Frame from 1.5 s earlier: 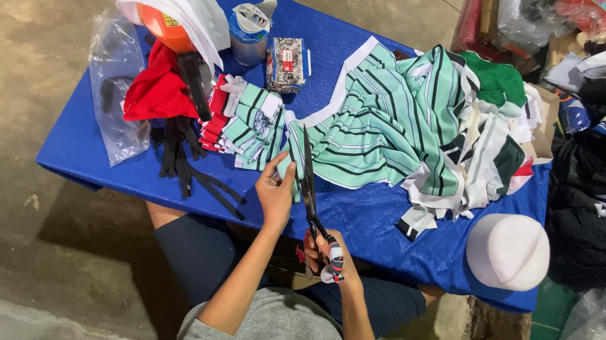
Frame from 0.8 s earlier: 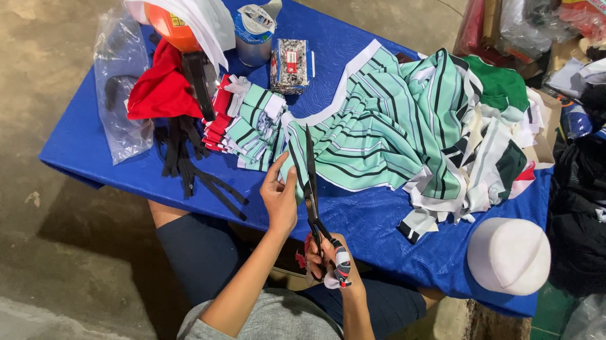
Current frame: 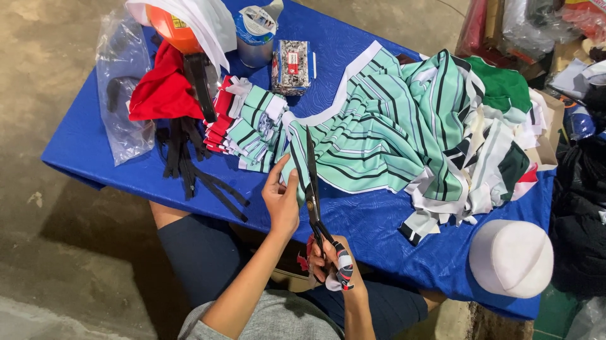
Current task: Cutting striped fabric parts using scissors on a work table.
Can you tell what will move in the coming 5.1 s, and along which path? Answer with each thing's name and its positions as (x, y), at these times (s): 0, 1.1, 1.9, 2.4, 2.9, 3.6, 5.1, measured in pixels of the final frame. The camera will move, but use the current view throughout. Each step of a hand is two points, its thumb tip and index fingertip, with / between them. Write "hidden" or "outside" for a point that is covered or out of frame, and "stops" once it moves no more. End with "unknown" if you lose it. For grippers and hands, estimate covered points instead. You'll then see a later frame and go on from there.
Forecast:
large black scissors with wrapped handles: (314, 212) (305, 192) (312, 208) (318, 210) (319, 211) (319, 211) (313, 208)
left hand: (293, 171)/(287, 156) (367, 164)/(338, 139) (360, 142)/(334, 138) (315, 102)/(310, 107) (310, 147)/(299, 169) (304, 152)/(301, 161) (306, 158)/(302, 159)
right hand: (322, 242)/(318, 257) (310, 231)/(316, 254) (315, 223)/(314, 243) (325, 224)/(322, 241) (329, 231)/(323, 243) (331, 227)/(318, 245) (320, 227)/(309, 242)

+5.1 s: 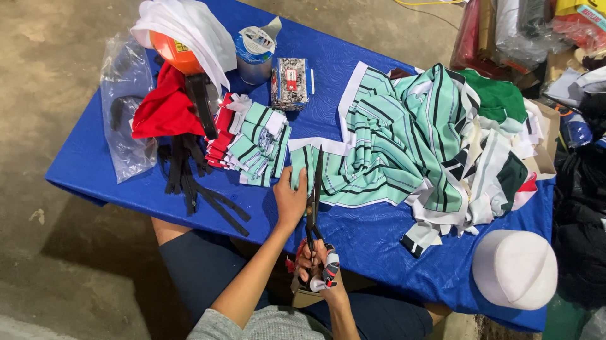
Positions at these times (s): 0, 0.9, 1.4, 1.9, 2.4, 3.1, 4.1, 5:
left hand: (304, 171)/(301, 172) (303, 173)/(299, 172) (300, 173)/(301, 177) (301, 174)/(302, 178) (299, 175)/(300, 176) (299, 165)/(291, 181) (297, 168)/(295, 182) (296, 167)/(296, 181)

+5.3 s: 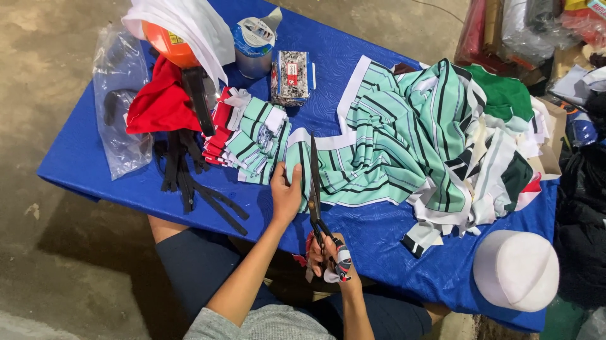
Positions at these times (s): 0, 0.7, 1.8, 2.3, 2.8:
left hand: (297, 163)/(296, 179) (299, 167)/(298, 179) (299, 168)/(299, 176) (301, 168)/(299, 178) (300, 157)/(292, 152)

